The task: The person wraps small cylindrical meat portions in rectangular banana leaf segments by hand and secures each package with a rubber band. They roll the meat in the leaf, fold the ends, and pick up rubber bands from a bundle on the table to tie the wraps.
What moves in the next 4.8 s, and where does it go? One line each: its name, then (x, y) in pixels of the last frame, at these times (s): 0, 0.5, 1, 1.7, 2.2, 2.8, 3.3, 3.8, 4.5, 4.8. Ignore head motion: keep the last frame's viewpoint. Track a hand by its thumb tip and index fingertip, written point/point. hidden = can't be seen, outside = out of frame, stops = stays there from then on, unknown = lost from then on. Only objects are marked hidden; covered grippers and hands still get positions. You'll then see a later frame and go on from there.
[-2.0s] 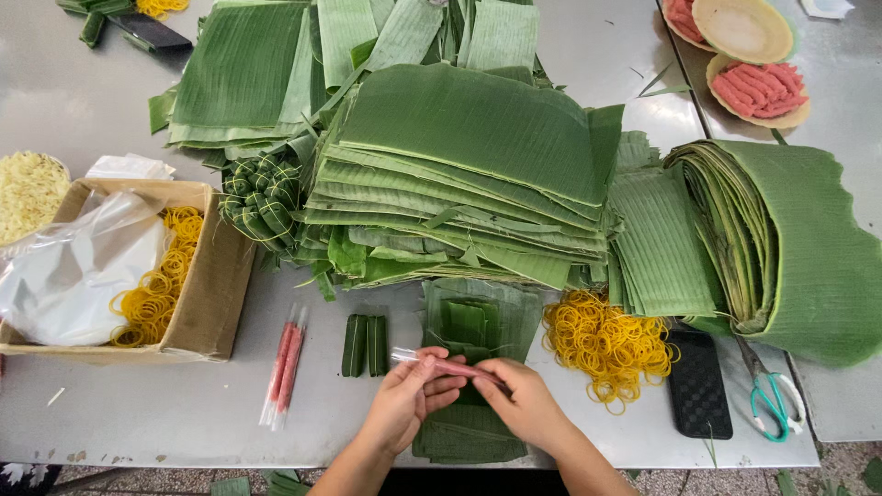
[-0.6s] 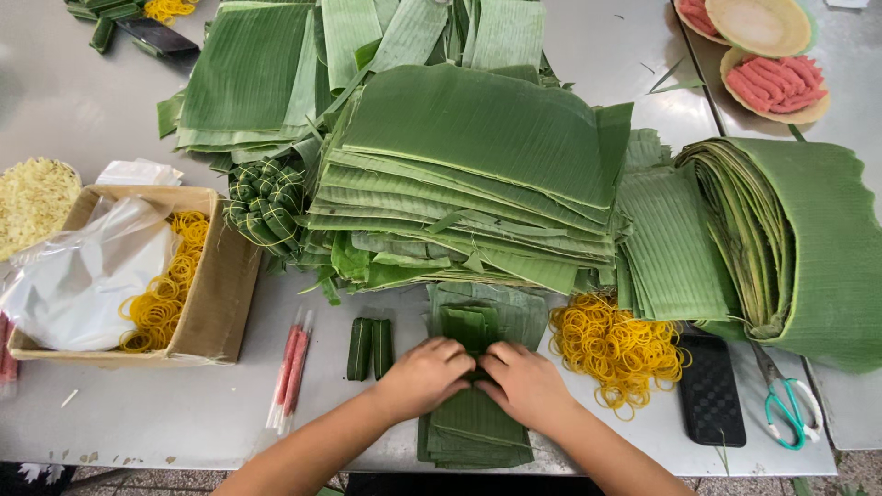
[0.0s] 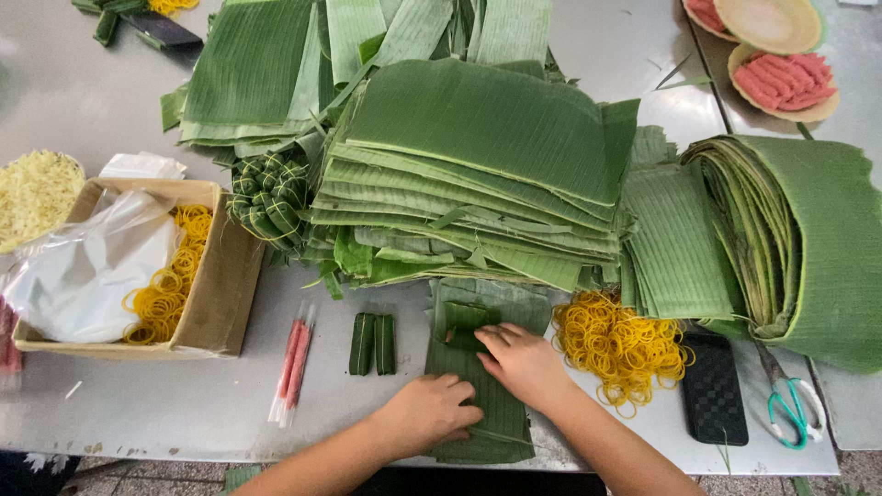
small dark banana leaf piece: (469, 327) (474, 372) hidden hidden hidden hidden hidden hidden hidden hidden
banana leaf wrapper: (477, 369) (484, 361) (485, 362) (485, 356) (481, 344) (480, 340) (484, 361) (489, 380) (484, 402) (495, 412)
left hand: (461, 444)/(466, 425) (453, 437)/(474, 419) (473, 366)/(469, 358) (480, 368)/(477, 351) (474, 357)/(473, 336) (486, 333)/(479, 302) (496, 352)/(494, 341) (496, 376)/(497, 354) (476, 408)/(485, 360) (471, 409)/(497, 374)
right hand: (483, 362)/(482, 337) (490, 404)/(485, 378) (489, 377)/(495, 363) (486, 376)/(489, 349) (490, 361)/(495, 345) (500, 340)/(499, 307) (500, 396)/(501, 351) (489, 425)/(487, 358) (483, 410)/(471, 373) (484, 418)/(475, 401)

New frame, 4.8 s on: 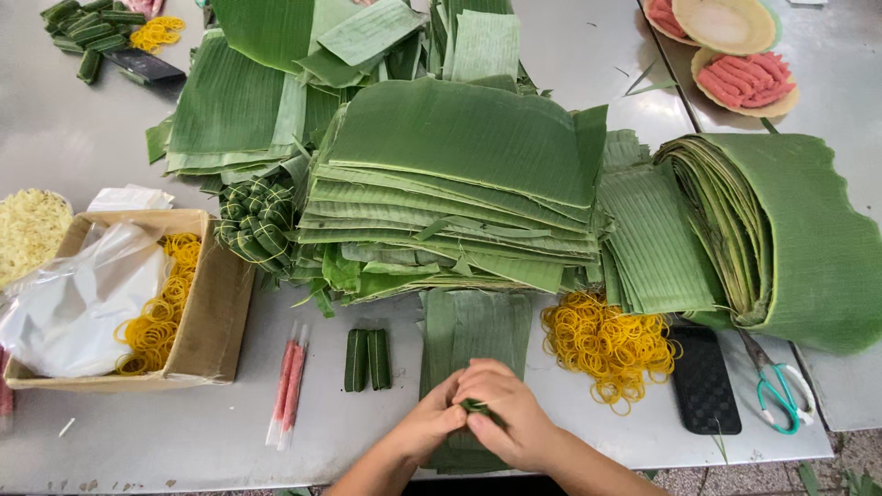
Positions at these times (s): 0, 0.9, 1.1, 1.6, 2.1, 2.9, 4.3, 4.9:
banana leaf wrapper: (475, 409) (498, 395) (504, 420) (482, 414) (481, 409) (473, 374) (474, 389) (349, 360)
yellow rubber band: hidden hidden hidden hidden (626, 343) (478, 380) (486, 400) hidden
left hand: (457, 412)/(484, 377) (480, 436)/(493, 367) (499, 457)/(486, 372) (487, 462)/(468, 369) (484, 459)/(465, 362) (480, 427)/(462, 334) (478, 439)/(473, 333) (374, 406)/(354, 336)
right hand: (470, 419)/(461, 403) (507, 378)/(497, 370) (502, 375)/(493, 376) (591, 336)/(601, 323) (618, 330)/(622, 321) (501, 423)/(502, 422) (492, 369)/(469, 355) (481, 230)/(478, 223)

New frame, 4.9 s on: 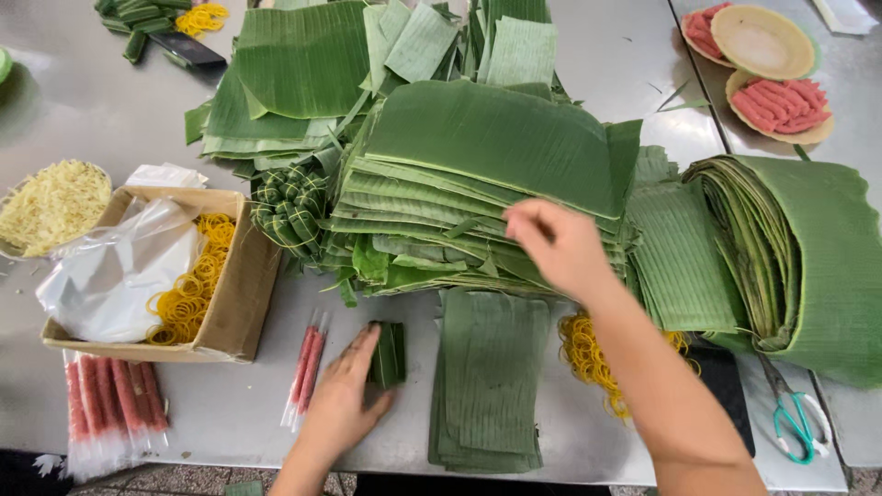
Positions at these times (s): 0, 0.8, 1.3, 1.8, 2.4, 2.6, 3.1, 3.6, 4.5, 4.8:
pink meat stick in clear plastic: (300, 366) (300, 366) (300, 366) (300, 366) (300, 366) (300, 366) (300, 366) (300, 366) (326, 328) (472, 369)
large banana leaf sheet: (496, 145) (487, 255) (546, 223) (492, 266) (516, 177) stops
torn dark banana leaf strip: hidden hidden (357, 289) (293, 334) (165, 424) (448, 369) (501, 425) (506, 455) (504, 357) (507, 348)
left hand: (398, 399)/(383, 329) (381, 308)/(414, 290) (365, 324)/(377, 318) (437, 326)/(453, 308) (203, 440)/(177, 390) (455, 400)/(476, 390) (492, 396)/(507, 388) (506, 436)/(513, 428) (326, 339)/(304, 329) (450, 378)/(455, 360)
right hand: (515, 234)/(511, 226) (583, 291)/(567, 282) (588, 277)/(577, 295) (533, 313)/(524, 337) (522, 273)/(504, 267) (472, 390)/(454, 369) (499, 402)/(503, 382) (496, 414)/(522, 407) (483, 411)/(482, 374) (504, 402)/(490, 373)

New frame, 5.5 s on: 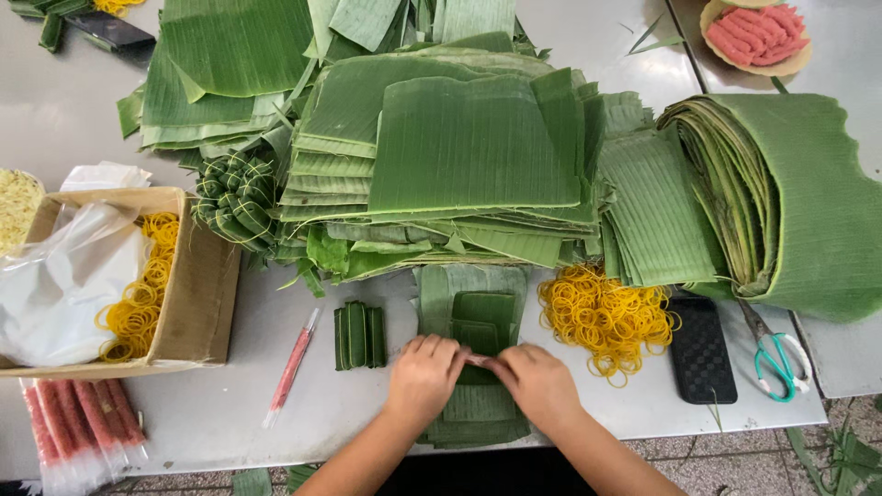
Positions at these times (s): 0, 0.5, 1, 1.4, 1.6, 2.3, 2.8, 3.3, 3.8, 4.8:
banana leaf wrapper: (471, 379) (471, 379) (471, 379) (471, 379) (476, 332) (473, 344) (470, 324) (472, 289) (456, 330) (463, 341)
torn dark banana leaf strip: (482, 328) (481, 320) (481, 308) (482, 341) (485, 350) hidden hidden hidden hidden hidden
left hand: (467, 353)/(454, 353) (472, 343)/(467, 335) (474, 330)/(469, 314) (481, 429)/(474, 407) (474, 400)/(479, 383) (474, 366)/(473, 347) (473, 339)/(470, 319) (474, 299)/(474, 270) (466, 319)/(470, 315) (462, 374)/(461, 309)
right hand: (490, 368)/(503, 365) (490, 353)/(486, 341) (493, 345)/(485, 326) (493, 366)/(489, 342) (499, 397)/(493, 365) (488, 368)/(488, 343) (480, 340)/(482, 317) (480, 300)/(486, 278) (478, 317)/(481, 312) (467, 365)/(458, 320)

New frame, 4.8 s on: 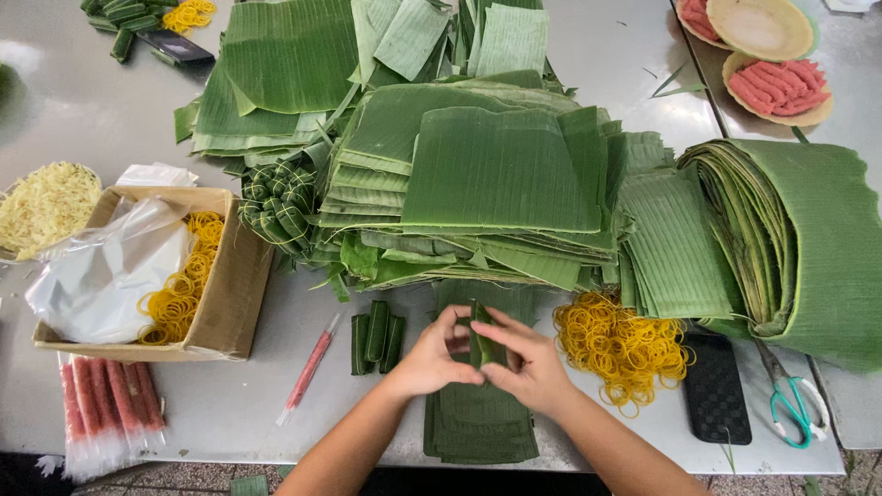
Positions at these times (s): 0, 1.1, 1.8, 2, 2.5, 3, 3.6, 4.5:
banana leaf wrapper: (485, 340) (493, 352) (486, 364) (482, 364) (482, 347) (470, 317) (444, 337) (470, 401)
yellow rubber band: hidden hidden hidden (605, 321) (490, 344) (470, 321) (464, 345) (469, 400)
left hand: (477, 380)/(477, 319) (483, 392)/(494, 312) (490, 408)/(477, 323) (488, 408)/(471, 322) (489, 391)/(480, 312) (468, 346)/(464, 290) (465, 363)/(416, 301) (457, 456)/(484, 350)
right hand: (482, 370)/(476, 326) (500, 314)/(489, 310) (572, 330)/(578, 320) (603, 328)/(606, 319) (505, 368)/(504, 358) (482, 363)/(480, 367) (567, 367)/(503, 352) (497, 371)/(482, 379)

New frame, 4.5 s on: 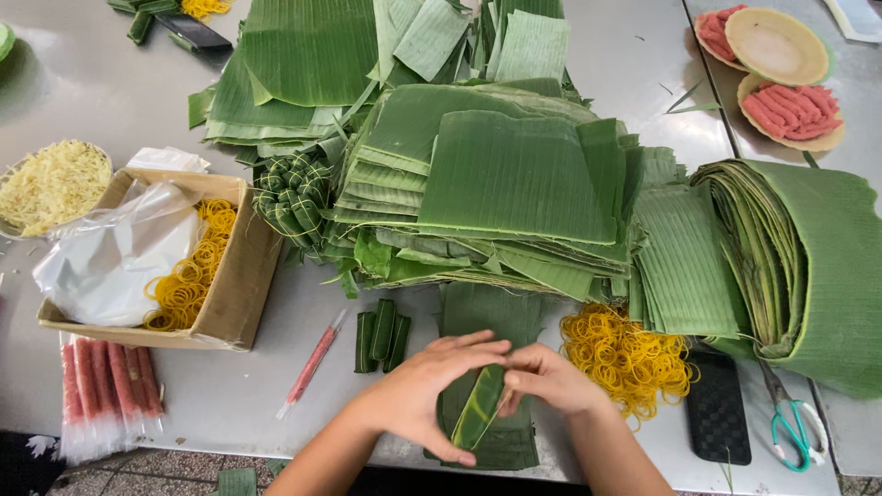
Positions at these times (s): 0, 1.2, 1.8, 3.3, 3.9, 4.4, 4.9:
banana leaf wrapper: (478, 406) (373, 333) stops
large banana leaf sheet: (521, 178) (500, 281) (836, 337) (706, 268) (502, 320) (492, 299) (453, 290)
torn banana leaf strip: hidden hidden (412, 317) (484, 365) (448, 349) (430, 316) hidden
left hand: (466, 461)/(497, 356) (447, 317)/(457, 302) (396, 300)/(403, 293) (440, 365)/(431, 378) (475, 362)/(471, 322) (472, 321)/(487, 310) (436, 311)/(439, 286)
right hand: (506, 377)/(491, 385) (540, 333)/(526, 341) (813, 410)/(808, 423) (724, 378)/(708, 413) (495, 394)/(490, 358) (534, 338)/(528, 315) (547, 369)/(534, 372)

